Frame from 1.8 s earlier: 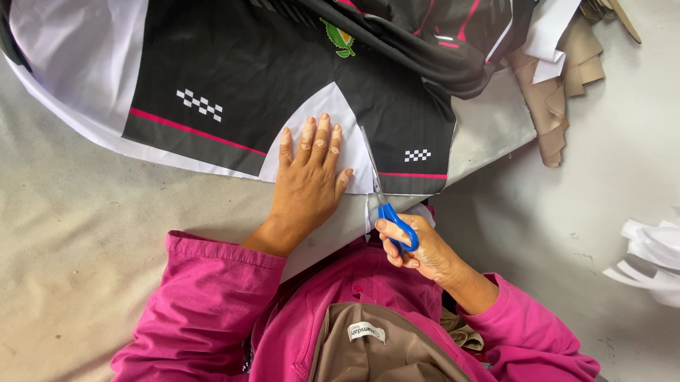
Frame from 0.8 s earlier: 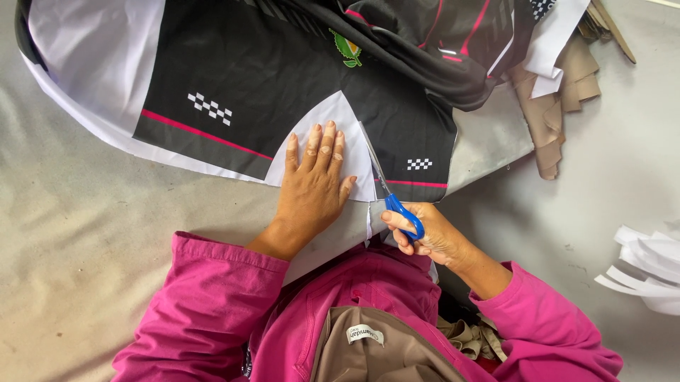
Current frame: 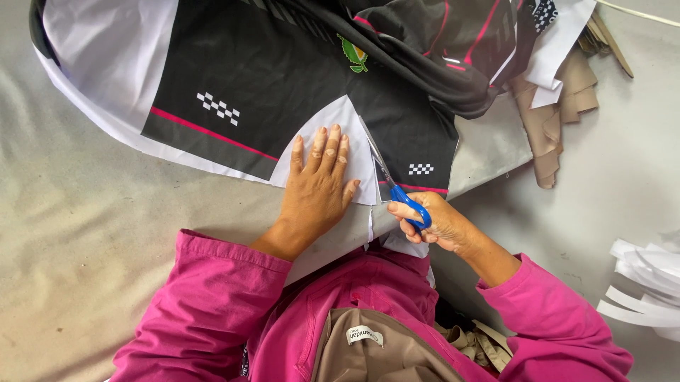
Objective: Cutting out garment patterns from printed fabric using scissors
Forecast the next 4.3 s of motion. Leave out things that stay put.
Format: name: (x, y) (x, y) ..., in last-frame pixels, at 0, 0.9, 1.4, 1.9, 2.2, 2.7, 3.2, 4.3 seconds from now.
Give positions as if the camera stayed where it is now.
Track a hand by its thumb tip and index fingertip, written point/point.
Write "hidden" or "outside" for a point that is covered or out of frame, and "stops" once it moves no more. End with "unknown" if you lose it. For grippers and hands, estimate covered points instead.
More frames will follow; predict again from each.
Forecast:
blue-handled scissors: (394, 189) (392, 179) (389, 172) (388, 166) (387, 166) (388, 166) (388, 167) (530, 99)
black, pink and white printed fabric: (295, 81) (297, 80) (295, 82) (296, 82) (296, 82) (296, 82) (296, 83) (403, 51)
right hand: (388, 204)/(399, 219) (384, 195)/(397, 209) (382, 188)/(395, 201) (380, 182)/(393, 196) (380, 183)/(394, 196) (381, 183)/(394, 196) (379, 187)/(394, 199) (529, 120)/(543, 118)

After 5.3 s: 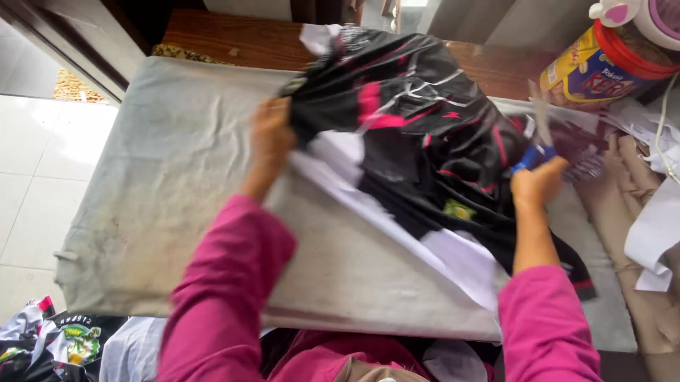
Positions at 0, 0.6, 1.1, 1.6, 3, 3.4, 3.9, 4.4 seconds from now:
blue-handled scissors: (541, 146) (509, 209) (445, 259) (436, 265) (526, 278) (500, 302) (451, 278) (447, 275)
black, pink and white printed fabric: (420, 143) (331, 147) (342, 152) (362, 160) (370, 152) (359, 171) (357, 176) (356, 179)
left hand: (281, 122)/(288, 101) (209, 185)/(199, 181) (231, 209)/(233, 205) (258, 245)/(232, 261) (384, 153)/(386, 149) (393, 285)/(394, 252) (394, 299)/(394, 262) (392, 301)/(394, 264)
right hand: (533, 154)/(547, 158) (486, 228)/(499, 220) (454, 274)/(461, 276) (456, 275)/(460, 277) (522, 292)/(533, 302) (506, 316)/(513, 325) (466, 291)/(473, 295) (464, 286)/(472, 288)

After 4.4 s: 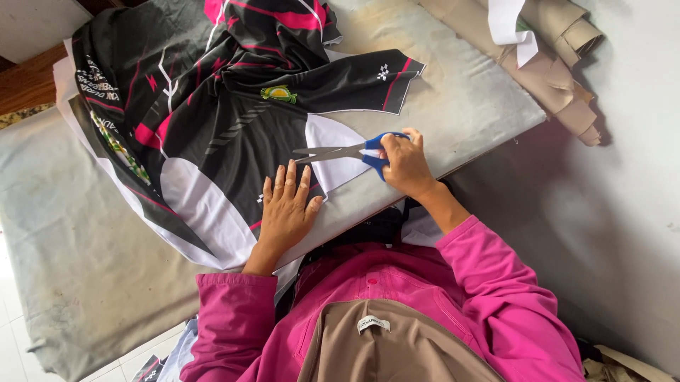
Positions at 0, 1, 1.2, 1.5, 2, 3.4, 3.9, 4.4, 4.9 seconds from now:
blue-handled scissors: (359, 152) (409, 181) (418, 200) (412, 218) (406, 217) (373, 248) (347, 245) stops
black, pink and white printed fabric: (218, 117) (210, 113) (207, 103) (209, 116) (206, 115) (212, 135) (208, 141) stops
left hand: (320, 198)/(308, 170) (304, 138)/(302, 133) (294, 110)/(283, 87) (255, 122)/(241, 115) (253, 125)/(250, 117) (302, 164)/(300, 143) stops
right hand: (379, 152)/(382, 149) (390, 214)/(389, 207) (396, 233)/(395, 224) (393, 246)/(394, 237) (391, 248)/(392, 243) (373, 267)/(377, 284) (338, 266)/(349, 278) stops

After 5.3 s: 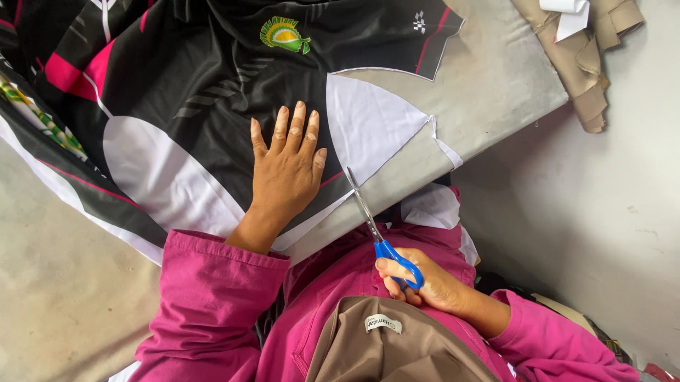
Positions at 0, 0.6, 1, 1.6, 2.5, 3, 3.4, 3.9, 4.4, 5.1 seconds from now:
blue-handled scissors: (378, 238) (368, 227) (368, 228) (359, 214) (352, 213) (347, 204) (342, 198) (338, 193) (334, 190) (330, 179)
right hand: (374, 260)/(379, 275) (363, 249)/(371, 264) (362, 252)/(373, 268) (352, 231)/(357, 249) (345, 230)/(350, 249) (340, 221)/(343, 242) (334, 216)/(334, 236) (331, 207)/(329, 230) (328, 205)/(328, 227) (322, 192)/(322, 216)

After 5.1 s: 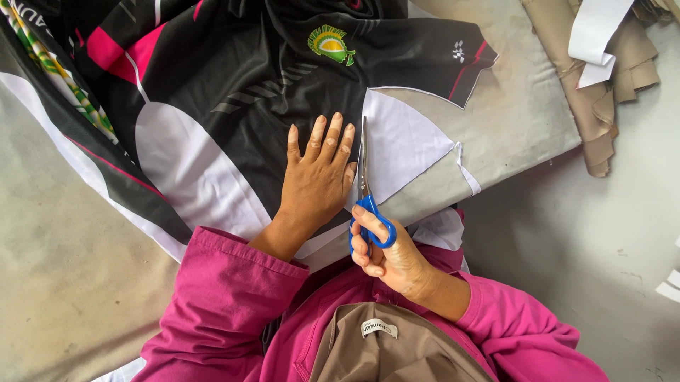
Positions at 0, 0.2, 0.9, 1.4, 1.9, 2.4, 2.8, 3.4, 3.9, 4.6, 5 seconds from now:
blue-handled scissors: (364, 194) (364, 192) (363, 188) (365, 178) (364, 172) (369, 166) (366, 164) (366, 160) (365, 161) (539, 260) (517, 265)
black, pink and white printed fabric: (222, 106) (222, 105) (214, 75) (215, 63) (215, 59) (215, 57) (216, 58) (217, 57) (218, 57) (239, 50) (253, 45)
white triangular fabric scrap: hidden hidden hidden hidden hidden hidden hidden (408, 139) (408, 139) (508, 236) hidden
left hand: (351, 164)/(352, 127) (351, 163)/(352, 126) (347, 161)/(353, 129) (345, 159)/(352, 130) (346, 156)/(351, 130) (345, 157)/(353, 133) (345, 158)/(354, 133) (344, 157)/(354, 133) (345, 156)/(354, 133) (359, 156)/(361, 137) (365, 128)/(355, 130)
right hand: (356, 206)/(352, 230) (355, 206)/(352, 228) (353, 199)/(349, 222) (353, 190)/(349, 213) (352, 181)/(347, 205) (357, 170)/(348, 197) (353, 170)/(348, 195) (354, 167)/(348, 191) (353, 170)/(349, 193) (522, 252)/(509, 264) (502, 264)/(496, 278)

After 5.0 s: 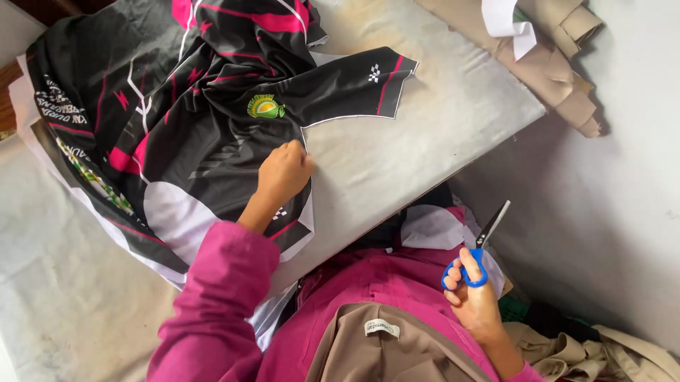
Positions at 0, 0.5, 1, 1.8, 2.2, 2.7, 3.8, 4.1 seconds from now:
blue-handled scissors: (478, 247) (524, 264) (533, 239) (280, 24) outside (473, 110) (504, 112) (469, 150)
black, pink and white printed fabric: (191, 127) (200, 130) (267, 103) (254, 102) (276, 73) (367, 57) (379, 76) (371, 82)
left hand: (302, 158)/(296, 162) (299, 86)/(298, 79) (475, 153)/(477, 152) (147, 157)/(129, 160) (131, 52)/(109, 41) (265, 103)/(262, 91) (334, 190)/(335, 189) (305, 139)/(301, 121)
right hand: (463, 249)/(460, 265) (510, 265)/(501, 278) (504, 246)/(501, 255) (296, 62)/(310, 31) outside (466, 125)/(478, 121) (497, 131)/(507, 137) (449, 182)/(461, 180)

